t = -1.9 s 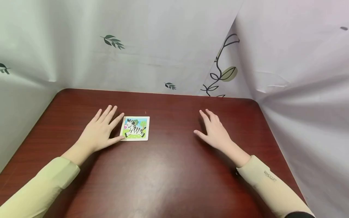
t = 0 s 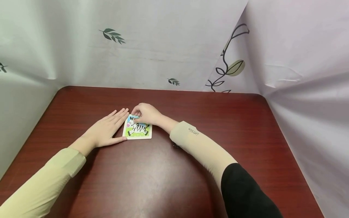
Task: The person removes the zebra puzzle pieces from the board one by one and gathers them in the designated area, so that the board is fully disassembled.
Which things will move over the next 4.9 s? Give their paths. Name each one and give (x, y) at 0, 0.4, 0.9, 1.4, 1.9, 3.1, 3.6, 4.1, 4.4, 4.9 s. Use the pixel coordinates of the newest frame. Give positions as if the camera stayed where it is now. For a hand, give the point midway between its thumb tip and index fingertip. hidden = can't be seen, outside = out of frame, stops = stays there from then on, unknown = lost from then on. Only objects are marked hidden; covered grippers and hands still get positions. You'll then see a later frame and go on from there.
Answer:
blue corner puzzle piece with zebra ears: (131, 119) (131, 119) (131, 118) (132, 117) (152, 109) (168, 114) stops
right hand: (128, 119) (129, 119) (128, 117) (130, 114) (151, 107) (167, 111) (166, 111) (166, 111) (166, 112) (159, 110)

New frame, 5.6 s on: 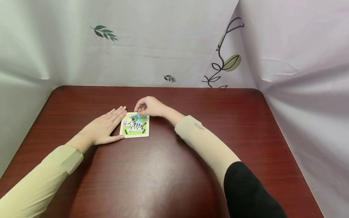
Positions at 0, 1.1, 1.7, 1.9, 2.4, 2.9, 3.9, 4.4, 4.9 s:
blue edge puzzle piece with dark green tree: (135, 118) (135, 116) (135, 116) (135, 115) (135, 116) (135, 116) (135, 117) (135, 114) (151, 108)
right hand: (133, 114) (128, 118) (127, 118) (128, 118) (128, 118) (129, 118) (129, 113) (130, 110) (145, 105)

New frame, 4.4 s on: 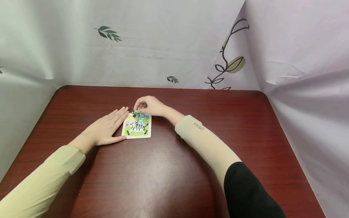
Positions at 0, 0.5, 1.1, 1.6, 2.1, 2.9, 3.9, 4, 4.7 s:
blue edge puzzle piece with dark green tree: (137, 114) (153, 109) (174, 109) (182, 112) stops
right hand: (132, 111) (148, 106) (168, 106) (177, 108) (178, 109) (178, 109) (164, 108) (160, 109) (142, 115)

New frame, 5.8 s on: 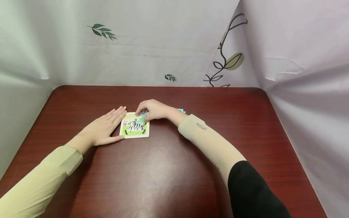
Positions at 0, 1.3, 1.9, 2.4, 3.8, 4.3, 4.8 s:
blue and light green corner puzzle piece: (143, 117) (142, 117) (144, 117) (144, 117) (153, 110) (171, 107) (188, 109)
right hand: (135, 119) (136, 121) (137, 120) (137, 121) (147, 111) (167, 108) (185, 110)

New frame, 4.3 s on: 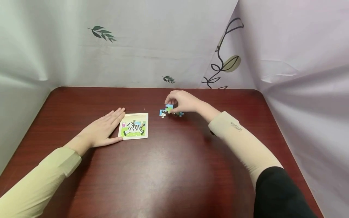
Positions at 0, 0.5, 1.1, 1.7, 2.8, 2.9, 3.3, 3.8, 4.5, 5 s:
blue and light green corner puzzle piece: (169, 108) (186, 110) (192, 112) stops
right hand: (165, 109) (183, 111) (189, 113) (190, 112) (149, 113) (145, 114) (133, 118) (126, 122) (122, 126) (121, 126)

